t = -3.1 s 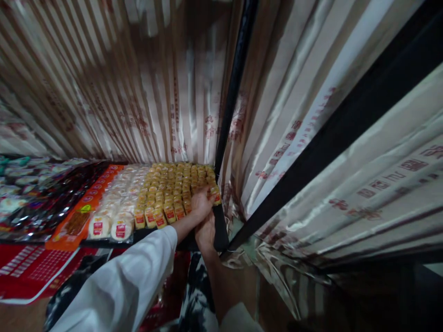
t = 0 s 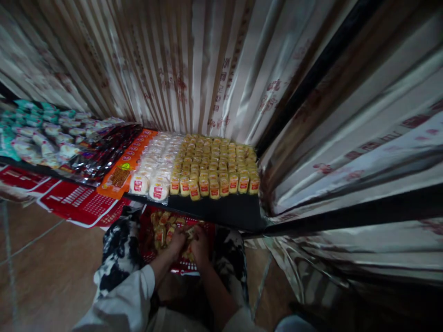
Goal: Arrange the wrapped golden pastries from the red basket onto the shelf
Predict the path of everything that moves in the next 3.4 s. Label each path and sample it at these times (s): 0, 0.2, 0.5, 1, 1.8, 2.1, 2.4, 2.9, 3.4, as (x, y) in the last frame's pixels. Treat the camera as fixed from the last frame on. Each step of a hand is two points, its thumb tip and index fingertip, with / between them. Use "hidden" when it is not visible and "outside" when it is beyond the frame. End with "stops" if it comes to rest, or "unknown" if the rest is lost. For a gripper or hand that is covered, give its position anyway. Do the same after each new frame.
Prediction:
wrapped golden pastry with red label: (190, 233) (191, 233) (191, 235) (210, 221) (235, 210) (246, 194) (247, 190) (249, 189) (245, 191)
right hand: (195, 235)/(192, 226) (199, 236)/(193, 227) (197, 243)/(194, 228) (211, 229)/(212, 216) (239, 211)/(242, 203) (246, 200)/(256, 189) (251, 196)/(254, 187) (251, 199)/(252, 190) (250, 202)/(247, 190)

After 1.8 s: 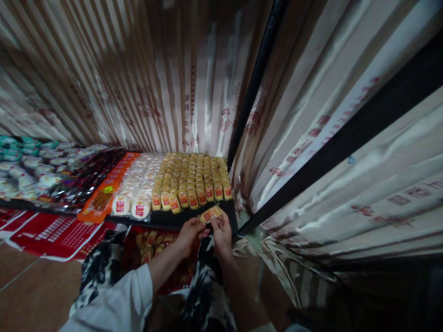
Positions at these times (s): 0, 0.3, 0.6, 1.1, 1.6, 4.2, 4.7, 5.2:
wrapped golden pastry with red label: (210, 215) (218, 200) (220, 196) stops
left hand: (206, 224)/(204, 221) (208, 214)/(209, 207) (216, 210)/(219, 202) stops
right hand: (213, 215)/(216, 208) (219, 205)/(227, 194) (223, 200)/(225, 193) (224, 204)/(224, 195) (224, 206)/(220, 196) unknown

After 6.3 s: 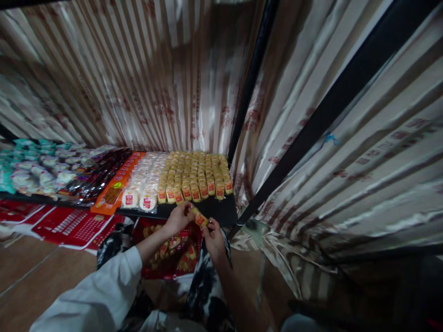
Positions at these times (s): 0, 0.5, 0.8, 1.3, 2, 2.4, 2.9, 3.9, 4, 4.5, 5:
wrapped golden pastry with red label: (199, 219) (212, 199) (214, 194) (214, 192) (214, 194) (215, 194) (215, 194) hidden hidden hidden hidden
left hand: (193, 214)/(193, 209) (208, 196)/(210, 192) (213, 192)/(214, 187) (211, 191)/(213, 186) (211, 207)/(214, 197) (210, 207)/(214, 196) (212, 208)/(214, 197) (202, 213)/(205, 200) (204, 211)/(206, 197) stops
right hand: (204, 225)/(208, 218) (214, 214)/(212, 201) (214, 208)/(213, 197) (215, 207)/(212, 194) (223, 200)/(222, 188) (224, 201)/(223, 189) (223, 202)/(222, 188) (198, 181)/(200, 172) (193, 176)/(197, 168) (189, 170)/(195, 164) (189, 166)/(196, 160)

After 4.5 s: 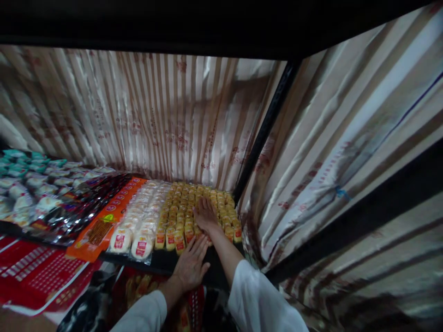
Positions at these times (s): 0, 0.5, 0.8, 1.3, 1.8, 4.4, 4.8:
wrapped golden pastry with red label: hidden hidden hidden hidden hidden (176, 303) (190, 297)
left hand: (210, 265)/(211, 244) (208, 264)/(211, 242) (209, 263)/(211, 242) (208, 262)/(211, 241) (208, 264)/(214, 247) (170, 300)/(173, 292) (188, 288)/(186, 286)
right hand: (194, 209)/(200, 201) (194, 204)/(201, 196) (194, 199)/(201, 192) (192, 196)/(199, 189) (201, 226)/(204, 213) (183, 293)/(181, 300) (197, 289)/(193, 294)

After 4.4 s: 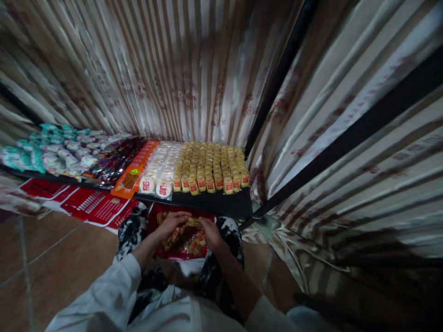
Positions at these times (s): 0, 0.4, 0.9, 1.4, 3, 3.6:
wrapped golden pastry with red label: (194, 222) (204, 217) (213, 209) (227, 197) (249, 179) (247, 184)
left hand: (189, 218)/(191, 216) (202, 210)/(200, 211) (215, 202)/(211, 204) (225, 193)/(224, 187) (247, 181)/(248, 174) (239, 204)/(245, 197)
right hand: (199, 217)/(198, 222) (209, 213)/(206, 217) (217, 212)/(213, 213) (229, 208)/(234, 198) (238, 197)/(245, 184) (242, 198)/(245, 185)

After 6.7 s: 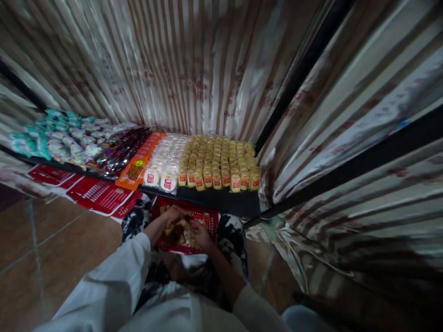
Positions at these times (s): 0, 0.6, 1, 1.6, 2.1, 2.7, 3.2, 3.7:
wrapped golden pastry with red label: (186, 225) (205, 216) (217, 224) (225, 200) (223, 187) (227, 185) stops
right hand: (186, 231)/(187, 222) (215, 219)/(213, 216) (217, 230)/(217, 219) (226, 206)/(227, 202) (226, 194)/(228, 189) (230, 193)/(231, 186) (233, 196)/(232, 186) (236, 196)/(237, 186)

